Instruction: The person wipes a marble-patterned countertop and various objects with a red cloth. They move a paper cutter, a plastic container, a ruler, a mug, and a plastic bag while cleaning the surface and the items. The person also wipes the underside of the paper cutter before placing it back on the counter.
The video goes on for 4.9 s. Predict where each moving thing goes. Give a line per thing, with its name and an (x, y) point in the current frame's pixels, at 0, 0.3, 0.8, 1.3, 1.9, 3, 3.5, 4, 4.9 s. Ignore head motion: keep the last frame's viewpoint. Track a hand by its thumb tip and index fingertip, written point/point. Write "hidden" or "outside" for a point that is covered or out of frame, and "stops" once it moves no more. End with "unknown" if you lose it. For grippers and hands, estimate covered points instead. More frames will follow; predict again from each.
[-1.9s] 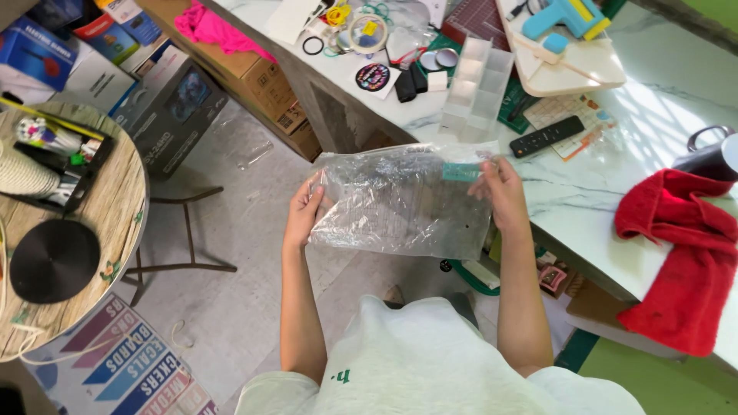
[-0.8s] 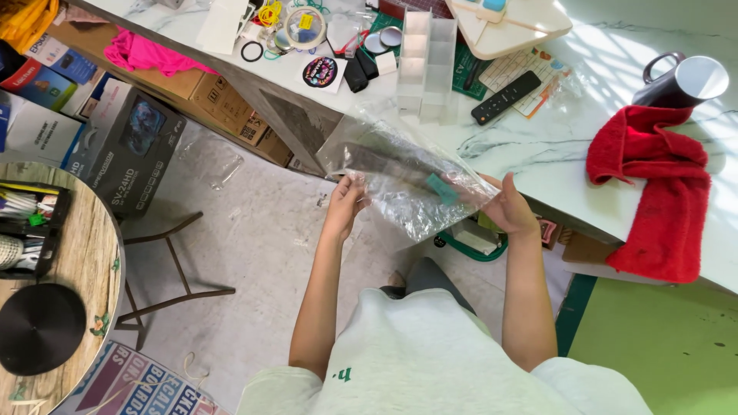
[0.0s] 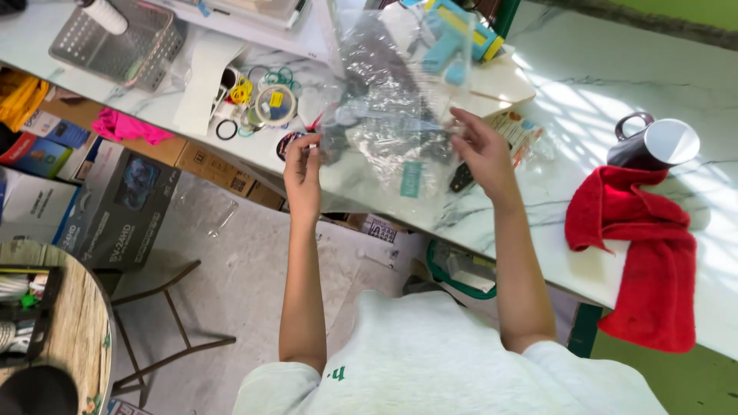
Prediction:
clear plastic bag with teal label: (398, 115) (414, 11) outside stops
cream and blue paper cutter board: (473, 63) (473, 63) (436, 53) (445, 34) (516, 19) (441, 78) (502, 109) (462, 177) (410, 209)
red cloth: (640, 248) (640, 248) (640, 248) (640, 248) (640, 248) (604, 205) (467, 163) (529, 133) (495, 157)
blue and yellow glue gun: (459, 35) (459, 35) (459, 35) (401, 6) (386, 21) outside hidden hidden hidden
left hand: (313, 149)/(315, 138) (375, 110)/(370, 83) (445, 67)/(450, 47) (414, 43)/(412, 17) (400, 57)/(397, 34) (420, 61)/(430, 56) (455, 173)/(454, 143) (452, 199)/(453, 175) (429, 225)/(429, 204)
right hand: (451, 140)/(452, 109) (420, 72)/(428, 26) (487, 40)/(502, 44) (503, 38)/(500, 32) (573, 37)/(579, 21) (580, 165)/(589, 172) (447, 178)/(454, 151) (561, 87)/(541, 106) (466, 172)/(492, 137)

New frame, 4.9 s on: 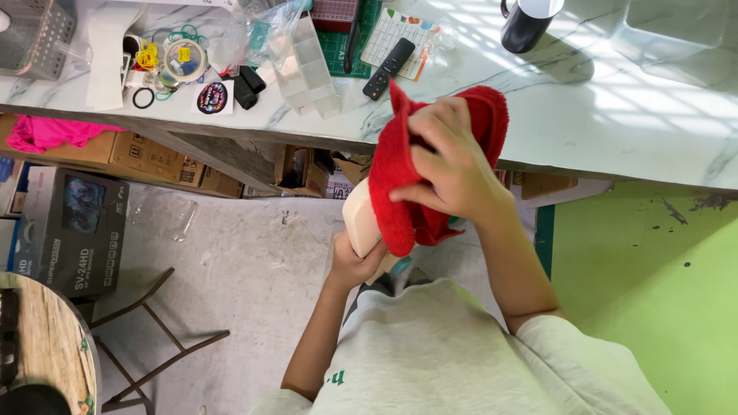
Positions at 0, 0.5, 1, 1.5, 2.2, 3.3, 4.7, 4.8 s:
cream and blue paper cutter board: (375, 213) (389, 190) (398, 191) (408, 196) (422, 193) (385, 133) (348, 116) (337, 111)
red cloth: (427, 161) (482, 166) (483, 179) (545, 167) (544, 158) (439, 106) (381, 127) (396, 150)
left hand: (386, 238)/(381, 217) (363, 229)/(356, 198) (361, 232)/(355, 205) (375, 222)/(361, 226) (382, 216)/(372, 214) (380, 172)/(365, 148) (283, 124)/(318, 104) (275, 124)/(306, 103)
right hand: (394, 193)/(409, 151) (488, 110)/(476, 89) (477, 152)/(467, 127) (553, 171)/(527, 131) (557, 130)/(556, 103) (452, 111)/(464, 61) (353, 166)/(324, 132) (381, 175)/(348, 159)

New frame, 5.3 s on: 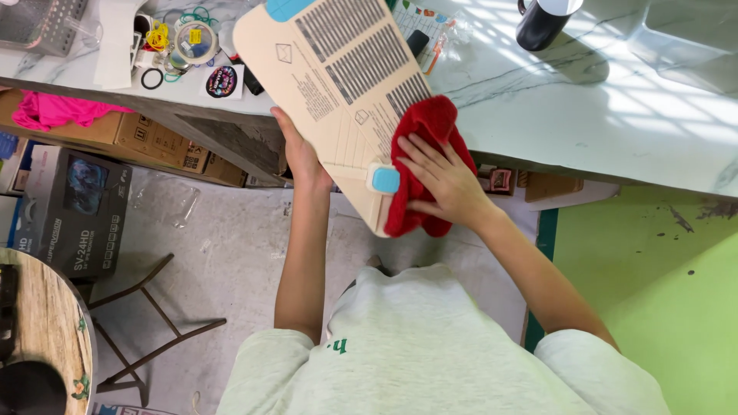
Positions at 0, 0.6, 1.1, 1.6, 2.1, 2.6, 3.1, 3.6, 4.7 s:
cream and blue paper cutter board: (340, 98) (323, 96) (334, 93) (360, 89) (348, 99) (329, 99) (318, 97) (352, 105) (344, 108)
red cloth: (427, 161) (449, 153) (409, 176) (420, 181) (418, 185) (429, 177) (424, 194) (455, 179) (441, 195)
left hand: (275, 113)/(305, 93) (255, 138)/(272, 111) (289, 150)/(306, 122) (308, 158)/(321, 136) (313, 157)/(321, 136) (292, 168)/(301, 141) (270, 163)/(280, 134) (277, 158)/(295, 132) (274, 159)/(292, 128)
right hand: (409, 209)/(398, 164) (451, 153)/(450, 136) (387, 197)/(377, 171) (388, 214)/(377, 188) (395, 211)/(387, 192) (411, 216)/(402, 186) (431, 224)/(421, 195) (435, 200)/(439, 165) (454, 171)/(466, 160)

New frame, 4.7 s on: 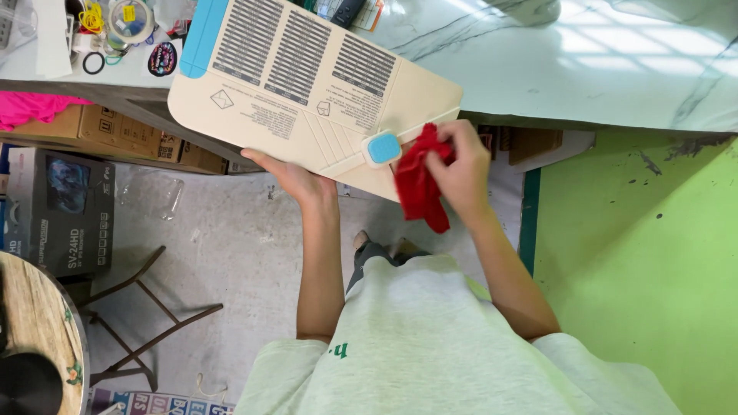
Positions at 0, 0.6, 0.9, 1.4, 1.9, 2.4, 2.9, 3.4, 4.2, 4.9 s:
cream and blue paper cutter board: (314, 92) (334, 92) (339, 91) (336, 98) (323, 92) (307, 90) (341, 113) (341, 112) (415, 142) (350, 154)
red cloth: (423, 175) (433, 157) (444, 187) (442, 160) (451, 153) (448, 141) (425, 137) (448, 204) (339, 187) (397, 120)
left hand: (245, 155)/(262, 120) (254, 154)/(275, 120) (254, 146)/(280, 110) (256, 156)/(277, 120) (243, 156)/(262, 120) (246, 159)/(251, 126) (272, 161)/(293, 128) (247, 145)/(293, 109) (323, 170)/(328, 148) (275, 190)/(284, 159)
right hand: (435, 149)/(446, 136) (404, 201)/(405, 181) (407, 226)/(414, 212) (427, 185)/(429, 167) (452, 153)/(454, 138) (409, 167)/(400, 146) (382, 126)/(381, 65) (404, 154)/(392, 116) (318, 165)/(303, 113) (387, 118)/(397, 84)

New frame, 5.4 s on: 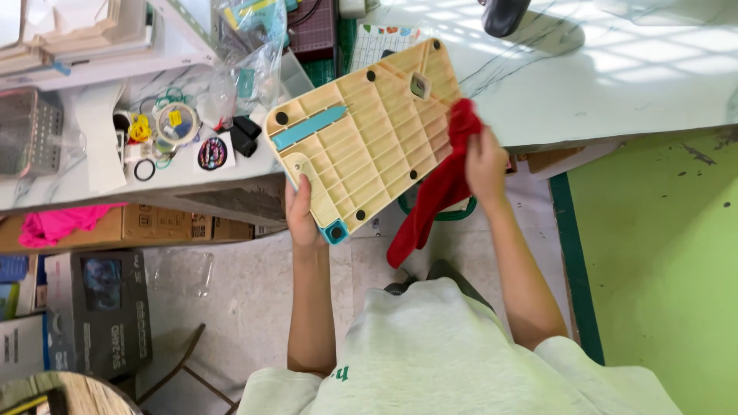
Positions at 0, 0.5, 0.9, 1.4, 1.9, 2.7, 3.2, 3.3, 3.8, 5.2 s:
cream and blue paper cutter board: (367, 141) (595, 119) (719, 3) outside outside outside outside outside outside outside
red cloth: (441, 184) (561, 218) (597, 156) (617, 29) (588, 5) (581, 26) (621, 17) (623, 17) (631, 16) (584, 69)
clear plastic container: (657, 9) (657, 9) (657, 9) (657, 9) (657, 9) (657, 9) outside outside outside outside
dark mug with white interior: (505, 15) (505, 15) (505, 15) (505, 15) (505, 15) (505, 15) (505, 15) (505, 15) (505, 15) outside
left hand: (302, 177)/(306, 150) (513, 222)/(554, 165) (565, 86)/(633, 76) outside outside outside outside outside outside outside
right hand: (474, 139)/(472, 130) (645, 104)/(587, 88) outside outside outside outside outside outside outside outside

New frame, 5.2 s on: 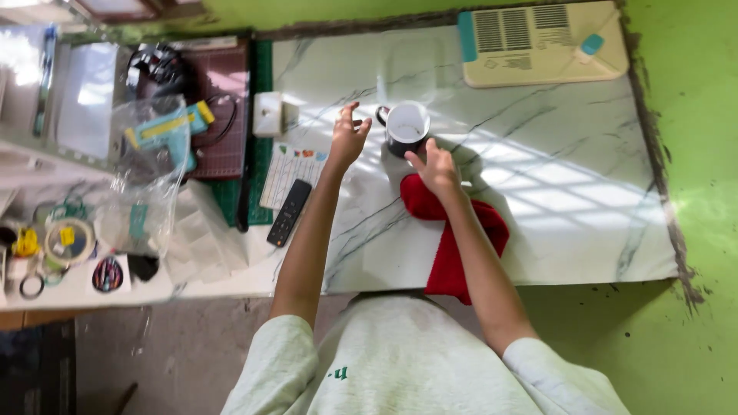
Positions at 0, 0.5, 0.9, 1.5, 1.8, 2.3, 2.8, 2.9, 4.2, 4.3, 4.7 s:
red cloth: (455, 236) (326, 237) (267, 270) (161, 297) stops
dark mug with white interior: (406, 128) (370, 127) stops
small white box-shaped punch: (268, 114) (268, 114) (268, 114) (268, 114) (286, 128) (282, 132) (276, 130) (275, 129) (294, 123) (292, 124) (283, 134)
left hand: (368, 120)/(354, 103) (316, 210)/(306, 190) (254, 244)/(247, 236) (229, 262)/(231, 245) (220, 271)/(226, 253) (219, 271)/(230, 254) (231, 264)/(245, 249) (231, 264)/(245, 250) (229, 264)/(246, 248) (229, 264)/(246, 248) (222, 219)/(229, 202)
right hand: (406, 155)/(428, 148) (302, 206)/(285, 178) (305, 194)/(293, 175) (264, 164)/(256, 137) (263, 162)/(259, 136) (269, 171)/(260, 141) (264, 168)/(252, 135) (260, 168)/(251, 131) (266, 128)/(280, 122) (264, 128)/(278, 121) (247, 144)/(257, 130)

